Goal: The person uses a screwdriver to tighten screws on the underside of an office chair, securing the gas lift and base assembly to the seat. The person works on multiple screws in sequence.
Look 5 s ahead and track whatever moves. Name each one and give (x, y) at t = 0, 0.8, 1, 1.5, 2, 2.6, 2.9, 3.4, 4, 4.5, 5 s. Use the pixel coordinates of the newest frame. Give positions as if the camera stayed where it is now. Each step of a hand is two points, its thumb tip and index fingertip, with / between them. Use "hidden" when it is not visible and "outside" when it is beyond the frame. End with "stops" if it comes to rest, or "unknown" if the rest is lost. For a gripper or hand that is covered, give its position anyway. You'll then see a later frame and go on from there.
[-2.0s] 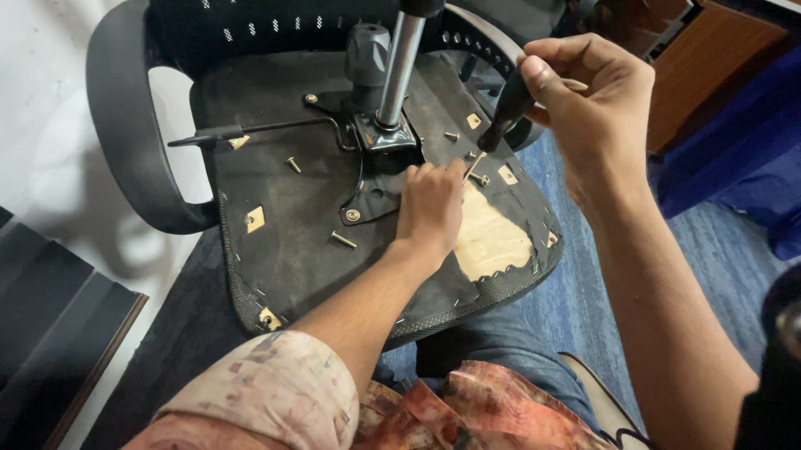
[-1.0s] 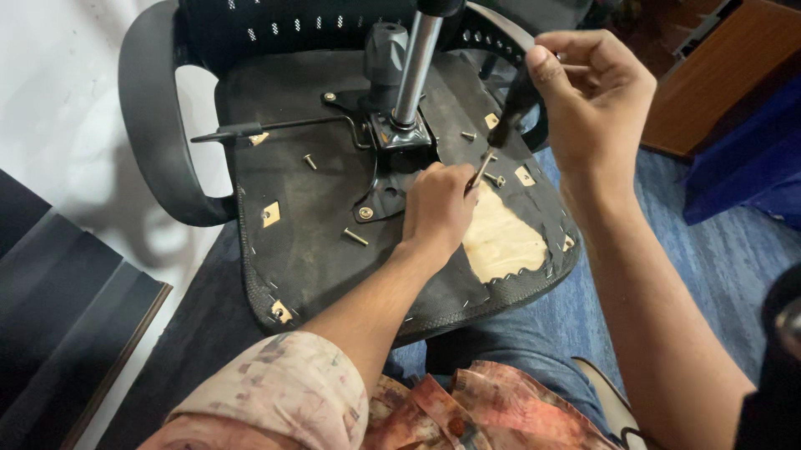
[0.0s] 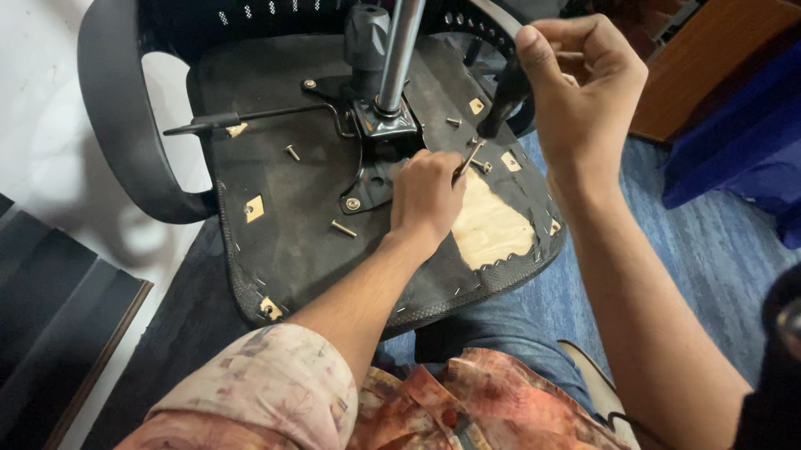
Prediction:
right hand: (521, 30)/(533, 38) (530, 26)/(538, 30) (541, 25)/(545, 20) (549, 23)/(549, 15) (527, 33)/(550, 30) (545, 29)/(556, 49) (537, 44)/(544, 43) (517, 32)/(560, 41) (544, 33)/(553, 23) (542, 37)/(555, 36) (529, 39)/(552, 33)

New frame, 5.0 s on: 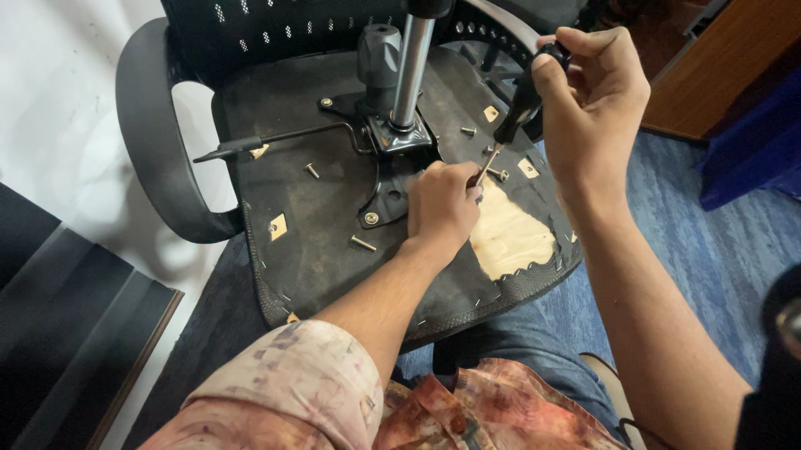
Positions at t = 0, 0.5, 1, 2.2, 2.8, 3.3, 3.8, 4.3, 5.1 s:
right hand: (540, 56)/(562, 49) (550, 57)/(565, 57) (545, 46)/(567, 59) (521, 43)/(528, 52) (548, 48)/(556, 41) (561, 45)/(563, 42) (563, 43)/(567, 35) (528, 48)/(546, 36) (540, 37)/(548, 45)

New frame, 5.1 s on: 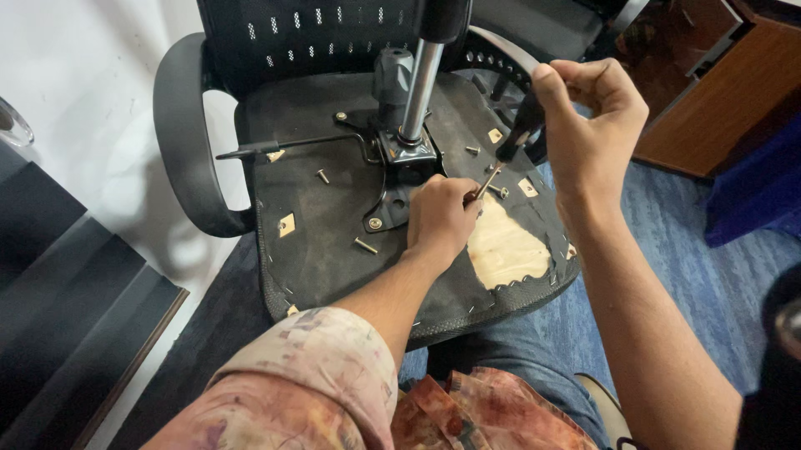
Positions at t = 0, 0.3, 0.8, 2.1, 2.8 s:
right hand: (543, 68)/(550, 76) (549, 71)/(559, 66) (552, 74)/(563, 58) (536, 69)/(550, 78) (555, 71)/(568, 61)

